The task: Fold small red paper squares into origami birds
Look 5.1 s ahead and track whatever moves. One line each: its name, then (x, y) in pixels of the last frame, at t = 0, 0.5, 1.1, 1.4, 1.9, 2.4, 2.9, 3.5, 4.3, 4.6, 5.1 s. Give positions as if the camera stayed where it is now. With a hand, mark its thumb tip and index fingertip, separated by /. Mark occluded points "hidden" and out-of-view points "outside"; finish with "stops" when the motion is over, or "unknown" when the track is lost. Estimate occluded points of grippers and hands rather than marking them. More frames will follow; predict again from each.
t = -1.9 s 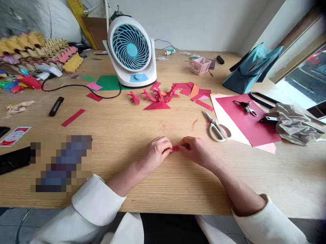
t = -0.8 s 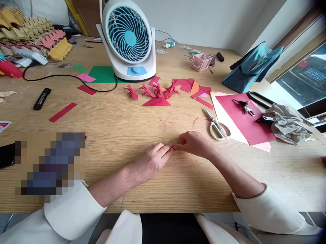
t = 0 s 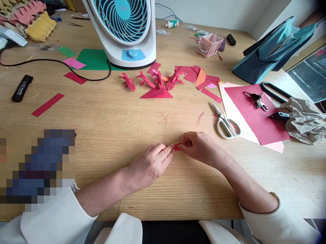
right hand: (180, 146)/(185, 149) (182, 147)/(183, 150) (181, 148)/(178, 150) (182, 149)/(179, 152) (182, 149)/(179, 151) (181, 148)/(178, 152) (181, 152)/(179, 155) (183, 156)/(179, 158) (184, 162)/(181, 159) (188, 166)/(183, 162) (189, 166)/(183, 161)

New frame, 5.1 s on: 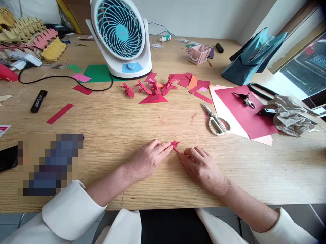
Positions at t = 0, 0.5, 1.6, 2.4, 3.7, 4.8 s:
left hand: (162, 155)/(174, 147) (170, 157)/(173, 153) (171, 160)/(178, 152) (172, 142)/(173, 144) (174, 143)/(174, 146) (164, 152)/(173, 148)
right hand: (184, 161)/(179, 156) (185, 154)/(175, 146) (183, 156)/(175, 151) (183, 156)/(174, 149) (183, 154)/(175, 151) (183, 154)/(173, 149)

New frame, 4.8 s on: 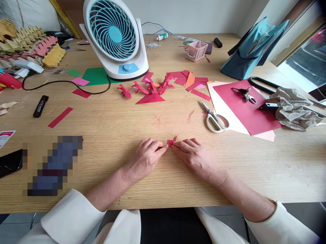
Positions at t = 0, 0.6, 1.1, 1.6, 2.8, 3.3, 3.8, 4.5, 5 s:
small red origami bird: (171, 143) (172, 142) (179, 137) (164, 133) (162, 134) (158, 132) (164, 132) (162, 132) (161, 133)
left hand: (160, 152)/(170, 148) (168, 142)/(166, 146) (173, 137)/(171, 140) (165, 131)/(161, 135) (168, 132)/(165, 133) (163, 127)/(161, 130) (169, 134)/(166, 135) (166, 131)/(164, 133) (165, 134)/(162, 135)
right hand: (180, 154)/(169, 149) (178, 155)/(170, 149) (179, 144)/(181, 142) (162, 136)/(167, 138) (162, 138)/(165, 143) (163, 136)/(163, 142) (162, 137)/(167, 142) (162, 140)/(167, 144) (162, 141)/(170, 145)

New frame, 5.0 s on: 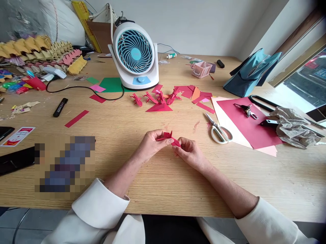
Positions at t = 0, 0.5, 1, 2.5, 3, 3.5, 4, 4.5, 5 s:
small red origami bird: (170, 139) (170, 142) (171, 145) (173, 151) (174, 156) (174, 155) stops
left hand: (175, 140)/(171, 141) (173, 142)/(171, 144) (177, 147)/(167, 143) (172, 152)/(173, 153) (170, 157)/(175, 159) (172, 160)/(175, 160) (172, 156)/(173, 159) (174, 156)/(174, 160) (173, 158)/(176, 161)
right hand: (171, 147)/(177, 151) (173, 148)/(177, 153) (174, 144)/(174, 146) (179, 159)/(176, 158) (179, 160)/(179, 163) (179, 160)/(181, 165) (183, 160)/(182, 162) (180, 158)/(182, 161) (184, 159)/(183, 162)

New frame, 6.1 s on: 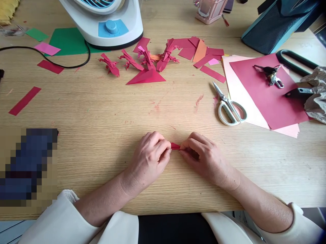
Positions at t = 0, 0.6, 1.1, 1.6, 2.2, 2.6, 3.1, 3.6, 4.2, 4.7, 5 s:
small red origami bird: (174, 146) (174, 145) (173, 145) (173, 146) (174, 146) (172, 145) (166, 137) (158, 135) (159, 136) (158, 135) (156, 133)
left hand: (167, 147)/(169, 153) (168, 146)/(168, 152) (166, 147)/(167, 152) (164, 148)/(170, 150) (166, 147)/(180, 141) (168, 146)/(179, 137) (166, 138)/(163, 141) (160, 137)/(157, 140) (159, 137)/(157, 140) (164, 138)/(159, 142) (160, 135)/(155, 140)
right hand: (184, 149)/(184, 153) (182, 146)/(183, 152) (184, 146)/(186, 150) (185, 147)/(187, 150) (178, 149)/(182, 148) (179, 148)/(182, 150) (172, 147)/(173, 148) (157, 146)/(164, 146) (157, 146)/(163, 147) (158, 144)/(165, 147) (159, 144)/(167, 146)

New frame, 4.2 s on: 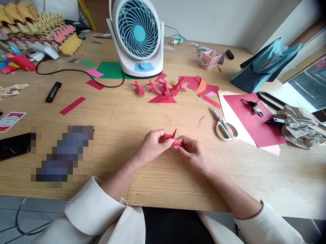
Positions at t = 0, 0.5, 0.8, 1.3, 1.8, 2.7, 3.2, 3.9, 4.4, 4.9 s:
small red origami bird: (173, 140) (173, 139) (171, 137) (172, 135) (172, 133) (169, 131) (172, 134) (178, 139) (174, 146) (174, 148)
left hand: (173, 141)/(171, 144) (177, 141)/(172, 145) (175, 138)/(169, 143) (177, 139)/(177, 140) (177, 139)/(175, 141) (175, 137)/(170, 140) (176, 143)/(171, 146) (175, 139)/(171, 144) (170, 144)/(170, 149) (173, 145)/(175, 146)
right hand: (173, 146)/(175, 149) (173, 145)/(176, 149) (174, 145)/(178, 148) (175, 143)/(178, 146) (174, 144)/(176, 146) (173, 145)/(179, 151) (176, 141)/(178, 145) (177, 142)/(179, 139) (176, 151)/(175, 147) (176, 150)/(177, 153)

